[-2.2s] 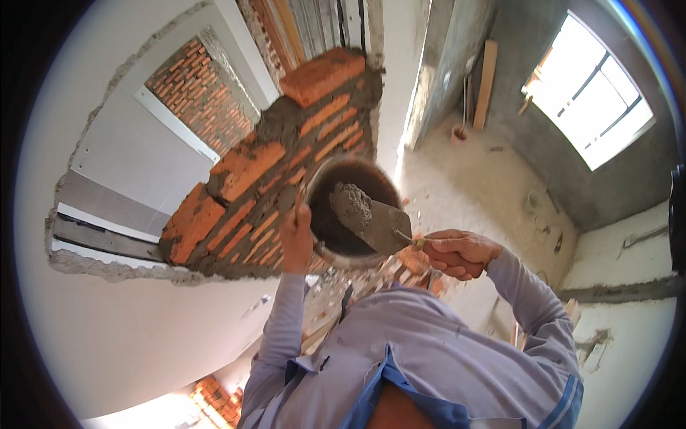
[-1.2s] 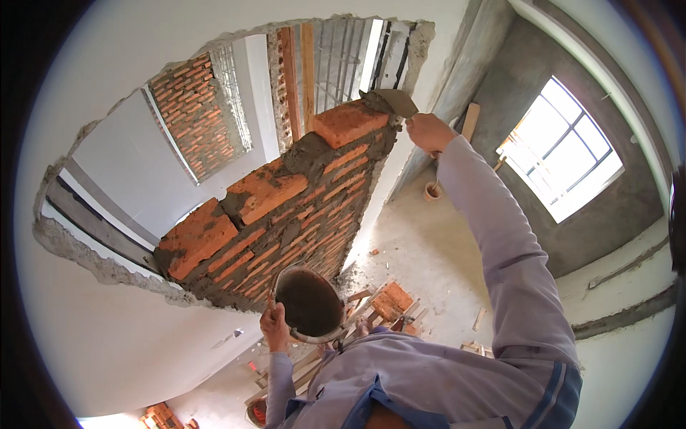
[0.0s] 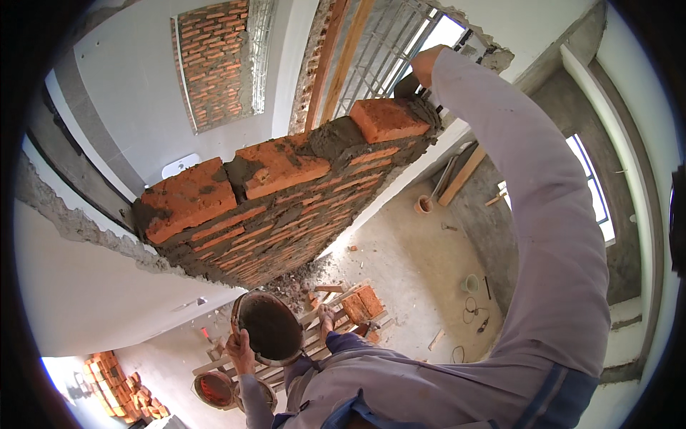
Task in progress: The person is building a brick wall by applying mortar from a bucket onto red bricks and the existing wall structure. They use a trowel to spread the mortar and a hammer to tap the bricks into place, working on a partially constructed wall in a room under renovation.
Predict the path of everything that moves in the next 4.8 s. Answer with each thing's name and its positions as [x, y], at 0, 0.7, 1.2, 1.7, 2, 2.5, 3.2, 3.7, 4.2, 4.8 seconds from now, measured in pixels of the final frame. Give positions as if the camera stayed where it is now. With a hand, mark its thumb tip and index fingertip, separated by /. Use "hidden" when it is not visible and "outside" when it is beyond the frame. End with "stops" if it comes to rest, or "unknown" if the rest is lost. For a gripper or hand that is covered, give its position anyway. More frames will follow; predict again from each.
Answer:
pointed steel trowel: [406, 86] [453, 116] [406, 151] [352, 213] [329, 257] [326, 258] [335, 285] [355, 256] [369, 302] [338, 304]
mortar-stained orange bucket: [268, 328] [261, 306] [256, 314] [269, 307] [299, 282] [310, 280] [318, 279] [337, 285] [370, 289] [327, 282]
left hand: [243, 329]/[242, 346] [231, 297]/[228, 312] [221, 305]/[220, 320] [227, 301]/[227, 319] [265, 260]/[255, 267] [280, 240]/[269, 258] [288, 244]/[277, 260] [318, 252]/[310, 258] [363, 270]/[341, 278] [281, 278]/[283, 286]
right hand: [431, 85]/[426, 79] [464, 147]/[465, 149] [400, 187]/[402, 192] [359, 251]/[359, 250] [359, 276]/[355, 264] [357, 292]/[348, 269] [367, 307]/[360, 288] [386, 298]/[382, 282] [399, 300]/[390, 298] [386, 303]/[366, 311]

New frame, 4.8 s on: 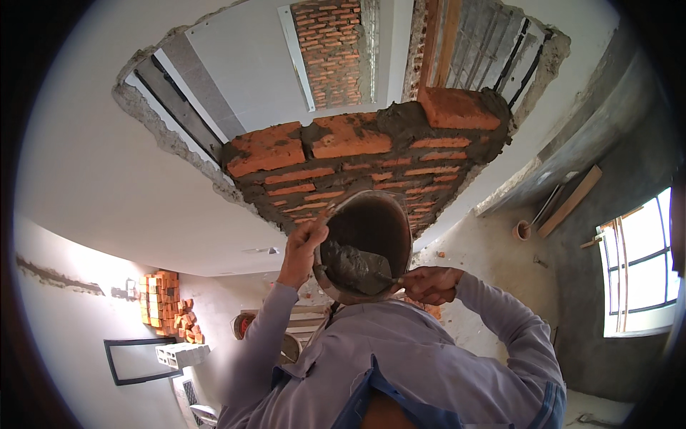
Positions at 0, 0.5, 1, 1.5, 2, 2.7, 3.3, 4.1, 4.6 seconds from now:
pointed steel trowel: [371, 273] [402, 151] [413, 134] [419, 152] [381, 144] [393, 232] [394, 277] [382, 277] [385, 208]
mortar-stained orange bucket: [363, 246] [337, 237] [342, 252] [342, 253] [343, 258] [360, 255] [381, 255] [383, 248] [332, 243]
left hand: [323, 227]/[324, 236] [298, 234]/[298, 247] [304, 248]/[301, 262] [308, 247]/[302, 262] [319, 248]/[309, 262] [323, 228]/[316, 240] [355, 228]/[343, 240] [357, 239]/[337, 246] [282, 243]/[285, 256]
right hand: [415, 290]/[396, 292] [456, 196]/[442, 190] [435, 194]/[440, 183] [444, 187]/[438, 193] [410, 159]/[414, 176] [429, 277]/[424, 255] [439, 296]/[428, 271] [413, 292]/[405, 298] [432, 236]/[426, 247]

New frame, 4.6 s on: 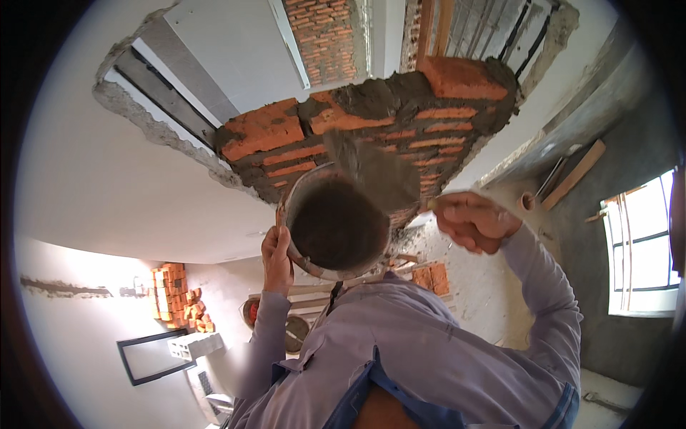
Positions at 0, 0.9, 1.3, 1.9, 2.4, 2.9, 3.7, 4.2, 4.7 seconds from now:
pointed steel trowel: [391, 182] [394, 99] [432, 140] [362, 139] [353, 137] [355, 255] [356, 277] [400, 277] [465, 293]
mortar-stained orange bucket: [337, 222] [339, 251] [328, 259] [276, 282] [302, 264] [314, 253] [330, 278] [366, 276] [422, 254]
left hand: [284, 227]/[288, 240] [294, 252]/[292, 266] [282, 258]/[280, 269] [245, 280]/[243, 290] [261, 263]/[261, 268] [278, 236]/[279, 242] [329, 242]/[325, 246] [368, 250]/[367, 254] [428, 234]/[426, 236]
right hand: [443, 211]/[437, 223] [429, 110]/[449, 127] [454, 183]/[446, 190] [348, 170]/[340, 179] [336, 176]/[337, 176] [380, 282]/[380, 270] [374, 303]/[370, 300] [419, 309]/[420, 311] [462, 332]/[456, 322]

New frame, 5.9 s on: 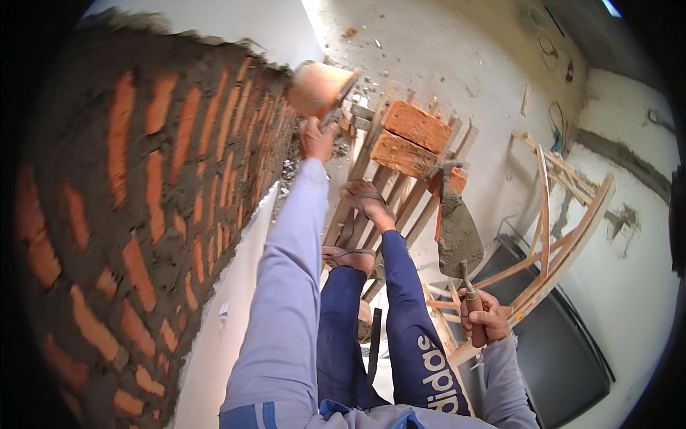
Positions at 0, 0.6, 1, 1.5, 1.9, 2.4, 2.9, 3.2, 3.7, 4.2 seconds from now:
pointed steel trowel: [460, 247] hidden hidden outside [264, 286] [405, 241] [436, 281] [440, 295] [440, 262] [428, 218]
mortar-stained orange bucket: [322, 91] [367, 58] stops
mortar bucket with white-wrapped handle: [351, 337] [351, 337] [351, 337] [351, 337] [351, 337] [357, 326] [346, 325] [313, 315] [333, 240] [366, 226]
left hand: [332, 124]/[318, 122] [314, 360]/[307, 356] [348, 355]/[347, 337] [396, 340]/[392, 324] [374, 333]/[377, 328] [361, 322]/[369, 313] [349, 335]/[358, 327] [322, 316]/[337, 315] [336, 246]/[338, 243] [379, 222]/[385, 233]

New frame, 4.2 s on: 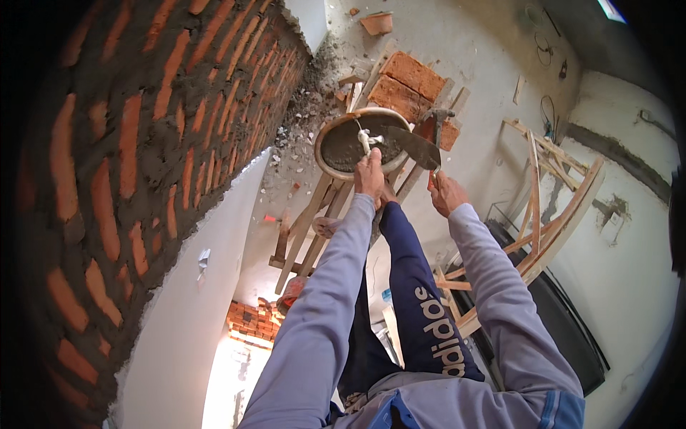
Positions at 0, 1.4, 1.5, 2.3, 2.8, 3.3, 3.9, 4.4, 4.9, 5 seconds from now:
pointed steel trowel: [422, 151] [379, 147] [385, 147] hidden hidden hidden hidden hidden hidden hidden
left hand: [374, 148]/[379, 162] [312, 152]/[318, 151] [315, 150]/[318, 147] unknown
right hand: [434, 188]/[440, 181] [399, 189]/[396, 182] [407, 191]/[406, 186] unknown

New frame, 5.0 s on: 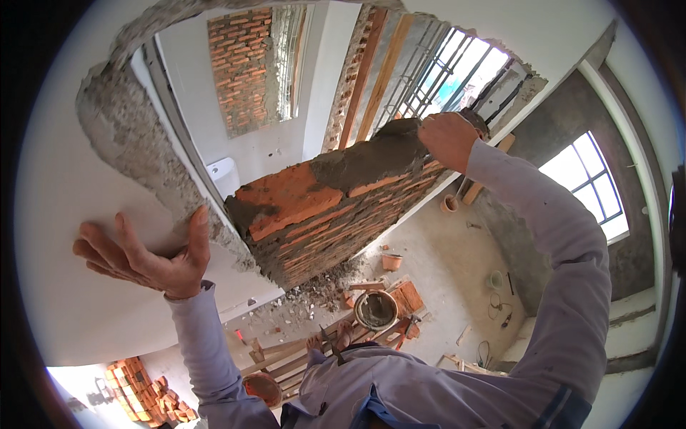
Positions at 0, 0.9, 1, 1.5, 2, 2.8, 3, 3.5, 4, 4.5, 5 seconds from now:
pointed steel trowel: [402, 129] [380, 194] [360, 202] [374, 284] [394, 316] [372, 318] [379, 320] [429, 305] [355, 162] [363, 157] [360, 179]
left hand: [203, 210]/[117, 209] [194, 208]/[111, 204] [192, 208]/[111, 202] [314, 346]/[300, 330] [331, 398]/[319, 383] [328, 395]/[321, 383] [326, 391]/[320, 380] [290, 315]/[253, 304] [206, 219]/[128, 171] [212, 221]/[144, 169] [211, 217]/[154, 165]
right hand: [440, 142]/[437, 139] [383, 230]/[373, 239] [363, 241]/[354, 250] [381, 313]/[384, 311] [397, 329]/[399, 328] [371, 334]/[374, 335] [380, 338]/[382, 338] [452, 330]/[456, 327] [403, 178]/[401, 173] [409, 186]/[420, 180] [406, 205]/[418, 196]

